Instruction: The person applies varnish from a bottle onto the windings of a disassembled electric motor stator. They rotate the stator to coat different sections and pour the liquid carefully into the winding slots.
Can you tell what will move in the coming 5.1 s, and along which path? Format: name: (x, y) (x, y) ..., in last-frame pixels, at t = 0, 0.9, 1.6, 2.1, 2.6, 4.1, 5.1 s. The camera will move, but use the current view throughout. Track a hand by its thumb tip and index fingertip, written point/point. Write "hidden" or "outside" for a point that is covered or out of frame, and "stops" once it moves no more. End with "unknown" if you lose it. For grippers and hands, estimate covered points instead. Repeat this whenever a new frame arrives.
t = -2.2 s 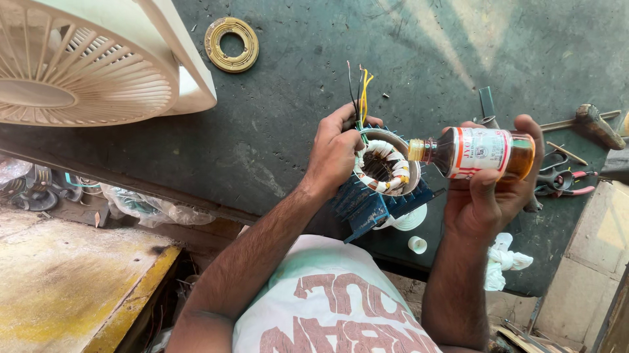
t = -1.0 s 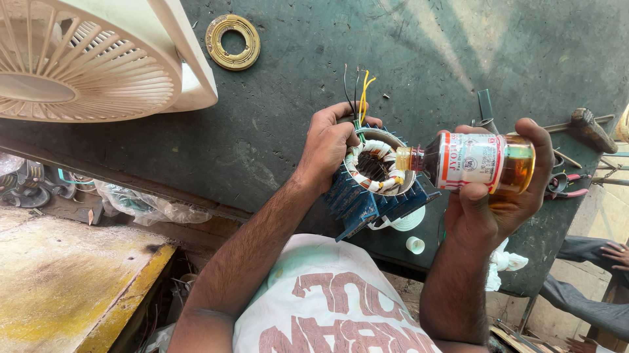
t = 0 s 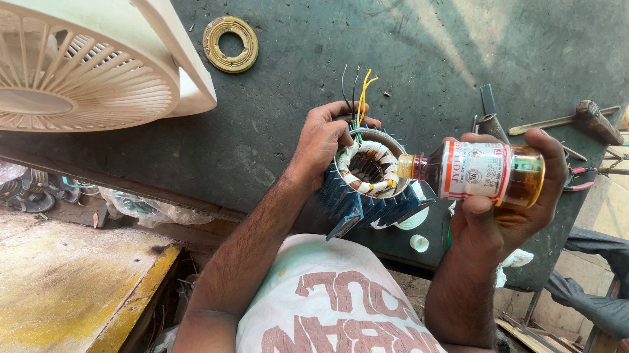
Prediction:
blue finned motor stator: (370, 180) (369, 183) (368, 181) (371, 169) (366, 161) (336, 191) (339, 191)
amber varnish bottle: (478, 173) (474, 174) (468, 171) (476, 136) (449, 131) (442, 177) (437, 179)
left hand: (347, 141)/(366, 111) (349, 141)/(369, 112) (349, 139)/(369, 108) (343, 125)/(355, 97) (331, 82)/(339, 82) (300, 154)/(303, 147) (300, 157)/(305, 150)
right hand: (477, 204)/(535, 137) (473, 208)/(533, 142) (470, 207)/(526, 139) (496, 134)/(461, 105) (471, 138)/(443, 99) (450, 215)/(491, 142) (442, 218)/(491, 141)

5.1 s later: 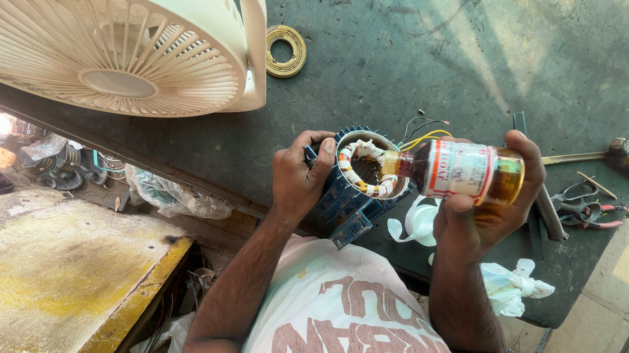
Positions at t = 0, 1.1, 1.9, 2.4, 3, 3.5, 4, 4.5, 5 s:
blue finned motor stator: (360, 180) (359, 196) (367, 209) (368, 211) (368, 212) stops
amber varnish bottle: (460, 171) (510, 203) (491, 228) (488, 230) (473, 230) (467, 232) (466, 234) (456, 235) (455, 239)
left hand: (330, 142)/(332, 139) (315, 146)/(316, 156) (325, 154)/(326, 162) (327, 158)/(328, 165) stops
right hand: (463, 203)/(514, 143) (521, 247)/(558, 167) (475, 273)/(555, 204) (467, 270)/(556, 201) (453, 271)/(542, 201) (445, 274)/(533, 204) (445, 275)/(533, 204) (443, 278)/(527, 206) (440, 284)/(527, 208)

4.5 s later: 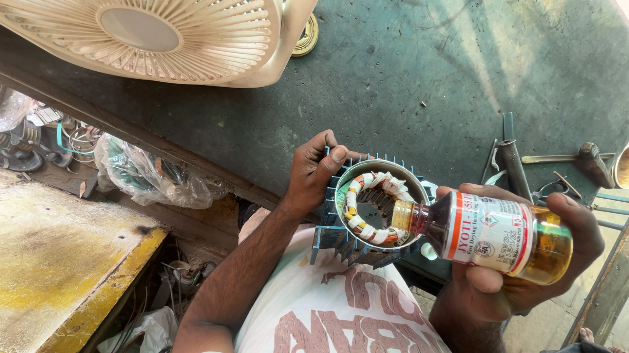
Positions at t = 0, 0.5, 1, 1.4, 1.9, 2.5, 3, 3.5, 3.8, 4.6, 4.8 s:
amber varnish bottle: (489, 233) (488, 236) (482, 246) (488, 243) (503, 232) (508, 231) (515, 230) (514, 229) (511, 230) (513, 263) (497, 263)
left hand: (341, 151)/(338, 160) (341, 150)/(338, 159) (340, 151)/(336, 159) (343, 149)/(338, 158) (344, 150)/(338, 160) (346, 152)/(339, 161) (354, 150)/(340, 161) (356, 152)/(342, 162) (355, 153)/(341, 161) (353, 136)/(346, 141) (357, 139)/(348, 146)
right hand: (484, 275)/(557, 208) (481, 281)/(556, 210) (479, 291)/(559, 216) (485, 288)/(563, 212) (484, 267)/(573, 214) (488, 263)/(576, 215) (498, 265)/(578, 215) (500, 265)/(574, 215) (497, 263)/(574, 216) (487, 290)/(568, 214) (507, 279)/(493, 210)

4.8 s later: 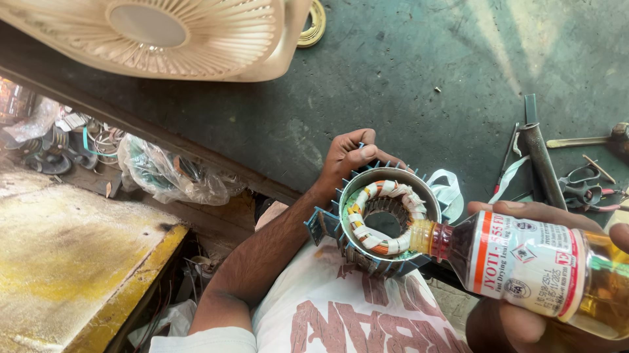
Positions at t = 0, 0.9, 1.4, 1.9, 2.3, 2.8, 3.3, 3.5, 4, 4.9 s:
blue finned motor stator: (384, 220) (387, 224) (388, 223) (387, 226) (386, 227) (388, 228) (387, 228) (386, 228) (383, 229) (394, 188)
amber varnish bottle: (526, 264) (524, 273) (522, 270) (517, 269) (517, 267) (521, 267) (517, 268) (514, 267) (530, 275) (589, 275)
right hand: (535, 280)/(518, 209) (595, 228)/(501, 223) (592, 225)/(499, 220) (565, 245)/(502, 220) (529, 279)/(503, 222) (518, 286)/(520, 221) (561, 248)/(501, 223) (587, 249)/(515, 236) (572, 249)/(495, 215) (602, 311)/(575, 248)

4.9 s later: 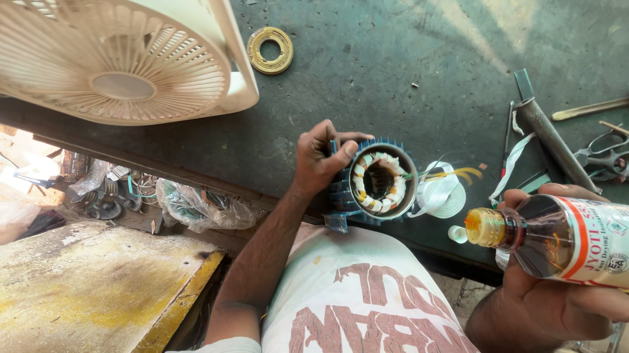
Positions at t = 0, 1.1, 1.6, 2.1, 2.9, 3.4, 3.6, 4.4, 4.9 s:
blue finned motor stator: (375, 183) (348, 175) (363, 204) stops
amber varnish bottle: (580, 241) (589, 220) (529, 213) (485, 201) (446, 206) (444, 204) (444, 201) (459, 199) (469, 196)
left hand: (351, 143)/(335, 150) (297, 175)/(309, 149) (322, 160)/(340, 164) (339, 157)/(349, 165) (340, 149)/(349, 159) stops
right hand: (593, 277)/(566, 215) outside/(603, 200) (551, 264)/(551, 188) (491, 235)/(512, 173) (431, 242)/(487, 180) (426, 237)/(485, 174) (425, 238)/(485, 174) (437, 235)/(499, 173) (472, 225)/(499, 167)

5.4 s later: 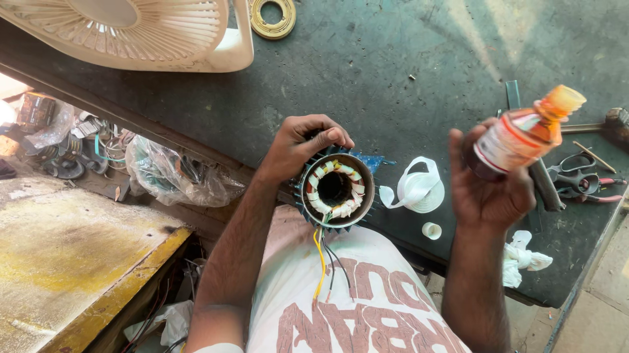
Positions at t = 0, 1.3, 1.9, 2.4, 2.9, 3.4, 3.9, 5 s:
blue finned motor stator: (336, 189) (326, 200) (330, 203) (372, 199) (407, 195) (382, 187) (381, 194) (370, 180)
amber varnish bottle: (518, 138) hidden (423, 115) stops
left hand: (338, 133)/(344, 139) (301, 187)/(302, 165) (302, 191)/(306, 168) (328, 238)/(317, 214) (344, 221)/(389, 122) (342, 206)/(381, 131) (345, 211)/(371, 136) (315, 183)/(318, 164)
right hand: (520, 164)/(515, 118) (358, 179)/(292, 160) (363, 215)/(340, 153) (453, 194)/(394, 146) (429, 175)/(416, 147) (412, 181)/(405, 153) (411, 189)/(404, 161) (377, 213)/(388, 168)

